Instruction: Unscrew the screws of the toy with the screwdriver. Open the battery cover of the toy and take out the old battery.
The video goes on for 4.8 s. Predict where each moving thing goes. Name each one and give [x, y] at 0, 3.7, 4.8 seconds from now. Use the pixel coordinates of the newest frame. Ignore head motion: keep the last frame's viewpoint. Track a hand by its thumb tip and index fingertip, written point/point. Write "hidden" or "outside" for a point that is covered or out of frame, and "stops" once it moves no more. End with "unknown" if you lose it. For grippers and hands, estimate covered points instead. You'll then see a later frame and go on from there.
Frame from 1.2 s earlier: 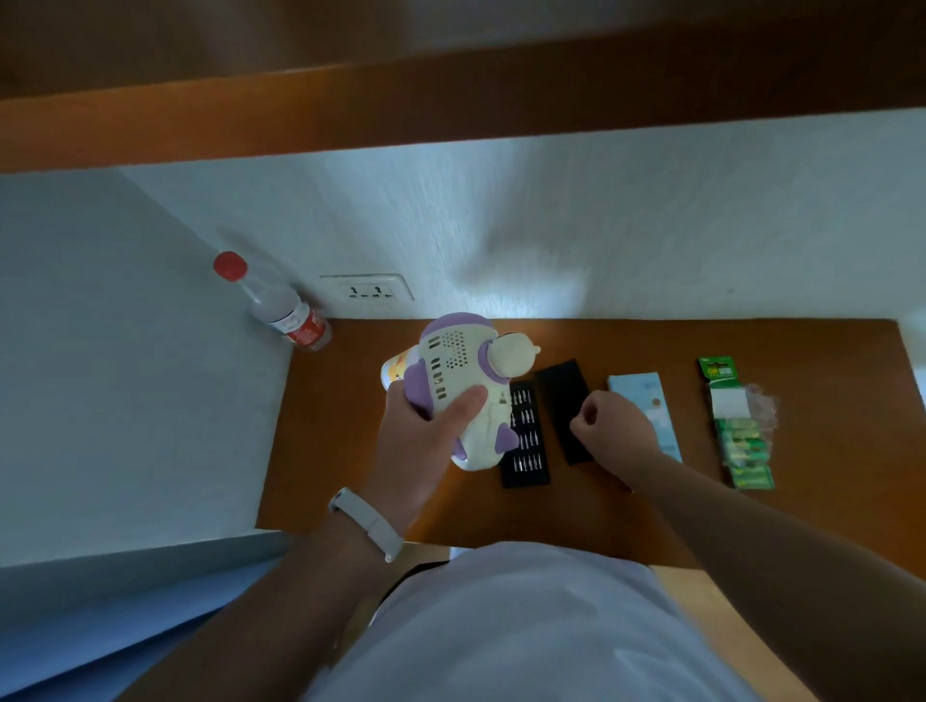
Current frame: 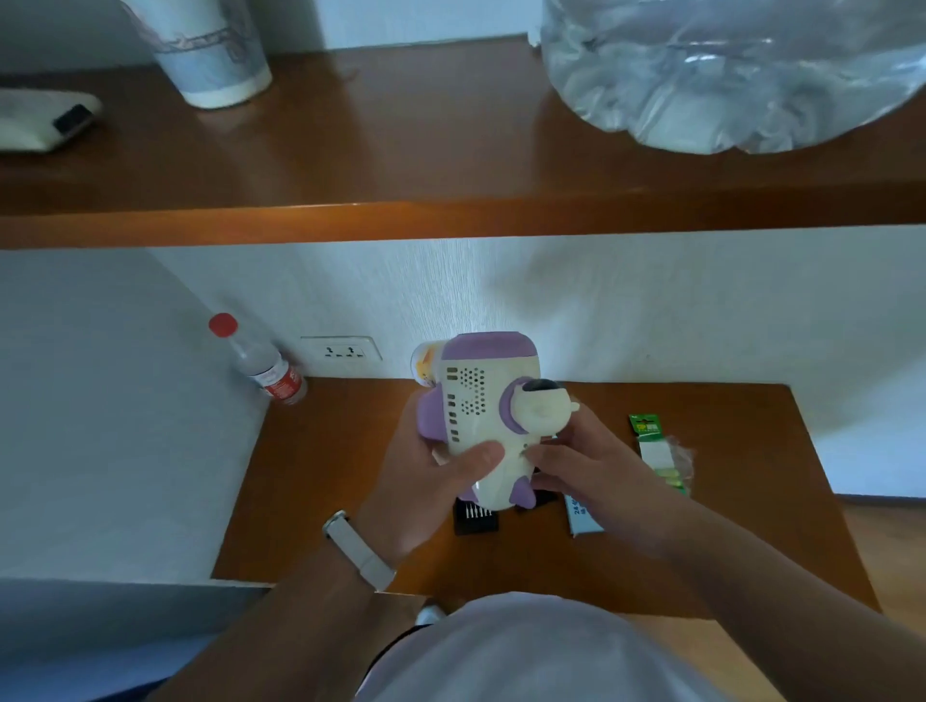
white and purple toy: [489, 412] [462, 413] [430, 415]
small white and purple battery cover: [522, 485] [504, 512] [576, 563]
bunch of green and gold batteries: hidden [501, 478] [451, 454]
left hand: [498, 439]/[479, 393] [498, 442]/[476, 399] [417, 427]/[435, 407]
right hand: [518, 448]/[514, 408] [477, 451]/[473, 359] [457, 435]/[449, 386]

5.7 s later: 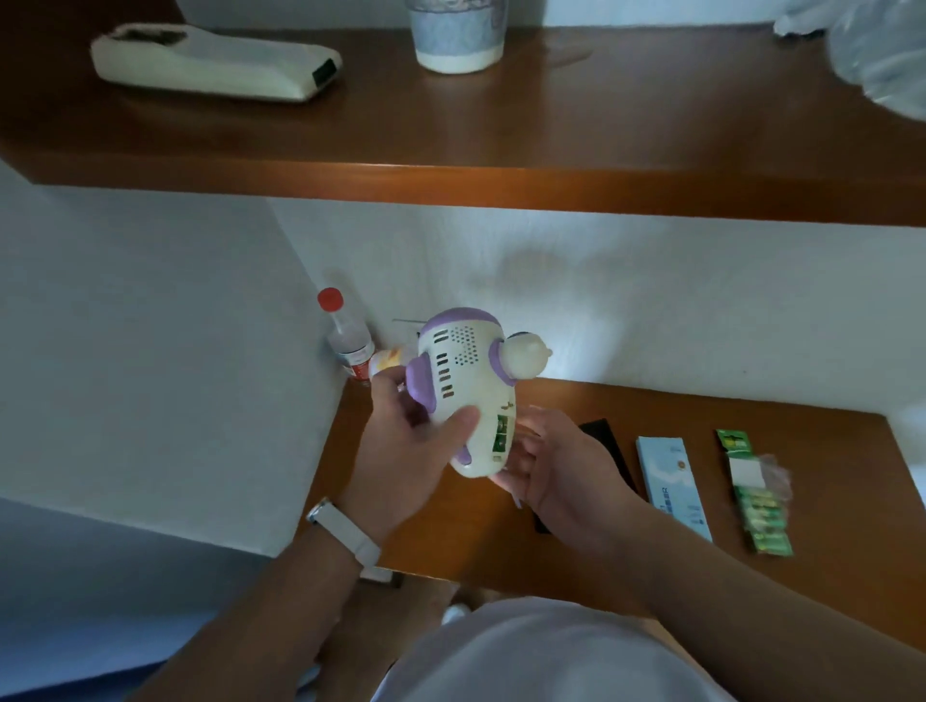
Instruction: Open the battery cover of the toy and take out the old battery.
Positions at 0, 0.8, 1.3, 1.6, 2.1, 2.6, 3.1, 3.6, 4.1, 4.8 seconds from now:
white and purple toy: [466, 388] [458, 377] [449, 357] [490, 359] [477, 358] [440, 406] [466, 445] [463, 456] stops
bunch of green and gold batteries: [502, 433] [477, 448] [478, 443] [486, 440] [481, 440] [504, 468] [520, 491] [524, 482] [517, 496] [520, 525]
left hand: [479, 410]/[433, 379] [484, 412]/[432, 333] [473, 388]/[424, 310] [498, 408]/[460, 327] [493, 400]/[455, 325] [426, 402]/[427, 384] [453, 444]/[469, 435] [447, 451]/[465, 445] [446, 459]/[440, 439] [423, 445]/[412, 424]
right hand: [509, 415]/[492, 414] [468, 407]/[442, 401] [473, 413]/[454, 410] [480, 390]/[456, 384] [475, 400]/[455, 392] [495, 446]/[476, 442] [513, 466]/[498, 463] [515, 457]/[506, 461] [503, 474]/[516, 480] [503, 488]/[504, 501]

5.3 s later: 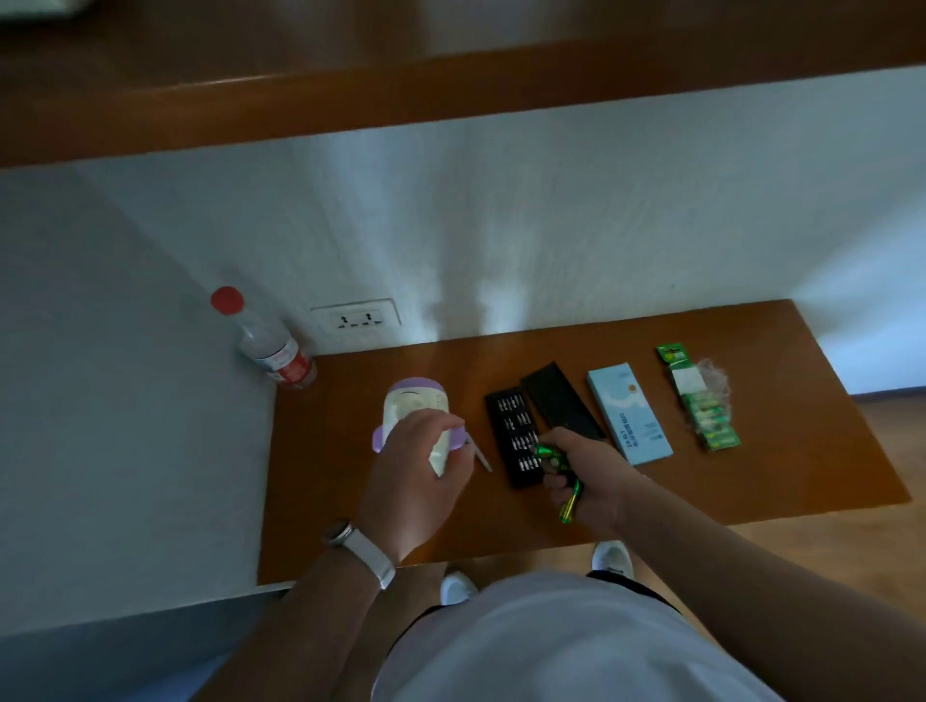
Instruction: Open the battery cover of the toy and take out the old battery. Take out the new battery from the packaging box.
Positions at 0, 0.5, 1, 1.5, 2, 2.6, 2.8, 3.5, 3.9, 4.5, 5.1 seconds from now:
bunch of green and gold batteries: [560, 475] [734, 449] [822, 451] [838, 459] [797, 411] [741, 379] [760, 368] [789, 361] [803, 359] [811, 356] [848, 303]
light blue cardboard box: [629, 414] [629, 414] [629, 414] [630, 423] [715, 392] [713, 379] [717, 367] [744, 355] [761, 352] [761, 349] [766, 392]
left hand: [466, 445]/[462, 423] [638, 424]/[612, 395] [662, 392]/[619, 379] [647, 378]/[611, 364] [724, 335]/[689, 337] [741, 325]/[683, 333] [701, 316]/[694, 319] [703, 286]/[727, 299] [734, 292]/[723, 296] [771, 335]/[742, 294] [763, 366]/[750, 324]
right hand: [535, 441]/[536, 452] [704, 416]/[707, 424] [792, 421]/[803, 427] [812, 427]/[815, 434] [770, 369]/[754, 390] [706, 362]/[703, 365] [725, 350]/[718, 358] [756, 343]/[743, 349] [770, 338]/[752, 347] [781, 334]/[756, 337] [817, 267]/[833, 286]

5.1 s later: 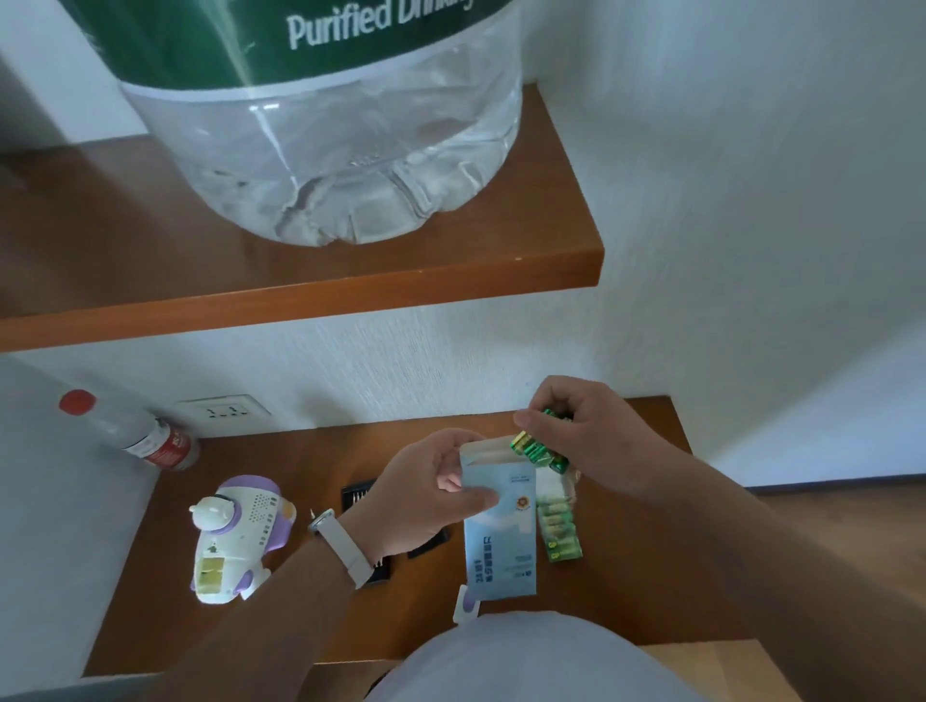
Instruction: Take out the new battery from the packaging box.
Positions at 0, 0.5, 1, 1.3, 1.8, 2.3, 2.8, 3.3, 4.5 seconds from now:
bunch of green and gold batteries: [540, 446] [499, 458] [487, 477] [470, 460] [459, 441] [500, 449] [481, 446] hidden hidden
light blue cardboard box: [499, 524] [490, 547] [461, 546] [455, 538] [450, 535] [453, 534] [448, 527] [437, 486] [465, 507]
left hand: [493, 497]/[491, 452] [480, 505]/[488, 459] [460, 505]/[470, 465] [453, 502]/[462, 456] [448, 489]/[458, 449] [449, 493]/[458, 451] [458, 481]/[465, 447] [441, 442]/[442, 406] [431, 406]/[444, 412]
right hand: [512, 409]/[530, 428] [457, 421]/[468, 447] [429, 432]/[445, 460] [457, 426]/[447, 439] [427, 433]/[450, 432] [444, 365]/[433, 401] [449, 380]/[436, 399] [492, 381]/[477, 382] [458, 439]/[458, 407]

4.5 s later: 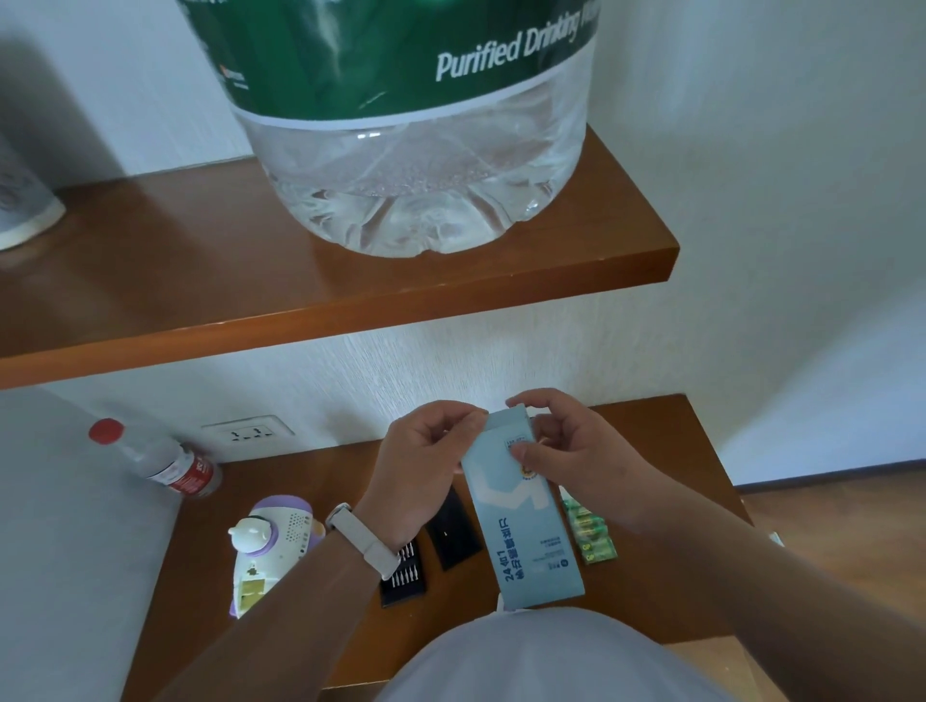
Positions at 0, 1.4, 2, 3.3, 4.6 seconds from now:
light blue cardboard box: [521, 508] [530, 479] [517, 494] [512, 506] [509, 505]
left hand: [475, 413]/[491, 417] [522, 498]/[517, 481] [511, 511]/[501, 493] [514, 519]/[495, 495] [603, 529]/[571, 496]
right hand: [509, 442]/[506, 411] [553, 468]/[557, 444] [533, 516]/[539, 497] [547, 517]/[543, 500] [593, 511]/[595, 500]

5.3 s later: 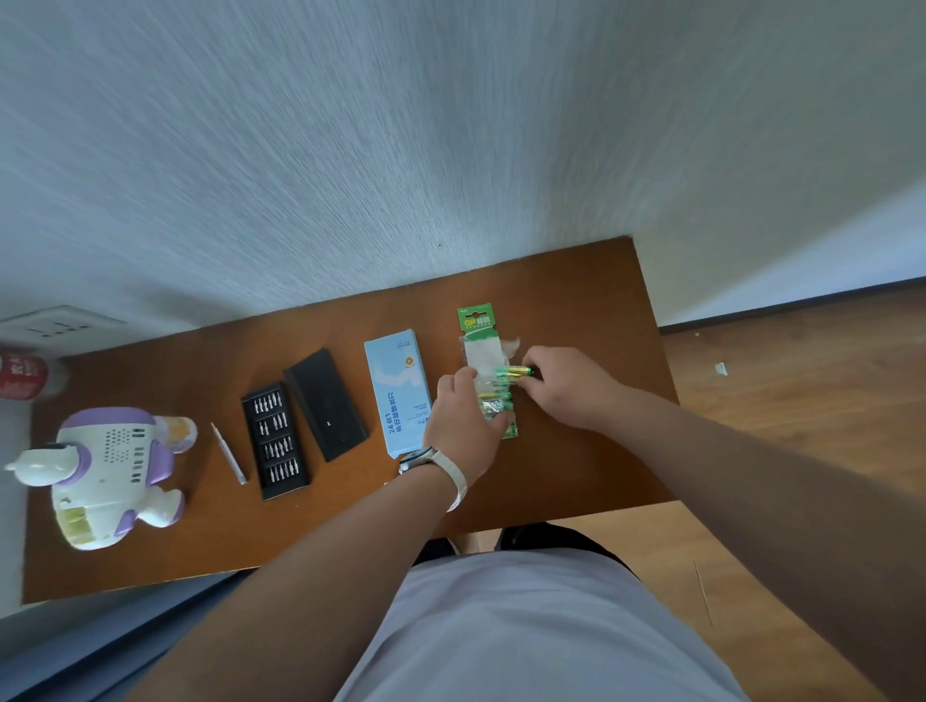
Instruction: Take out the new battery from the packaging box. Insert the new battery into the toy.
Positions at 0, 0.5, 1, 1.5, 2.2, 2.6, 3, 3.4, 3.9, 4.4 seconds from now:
green and gold battery: [514, 371] [512, 374] [321, 441] [88, 499] outside outside [9, 517] [50, 517] [67, 514] [33, 533]
green and gold battery: [511, 379] [507, 388] [314, 451] [81, 516] outside [3, 510] [41, 509] [55, 518] [75, 516] [44, 530]
left hand: [507, 407]/[474, 370] [488, 388]/[483, 369] [326, 447]/[334, 423] [97, 514]/[84, 495] outside outside [34, 521]/outside [51, 525]/[49, 504] [62, 521]/[64, 499] [45, 540]/[37, 522]
right hand: [517, 373]/[525, 376] [515, 385]/[517, 382] [331, 454]/[326, 449] [118, 506]/[91, 513] [21, 558]/outside [27, 508]/outside [63, 510]/[38, 506] [68, 523]/[67, 507] [84, 519]/[86, 504] [59, 539]/[77, 518]

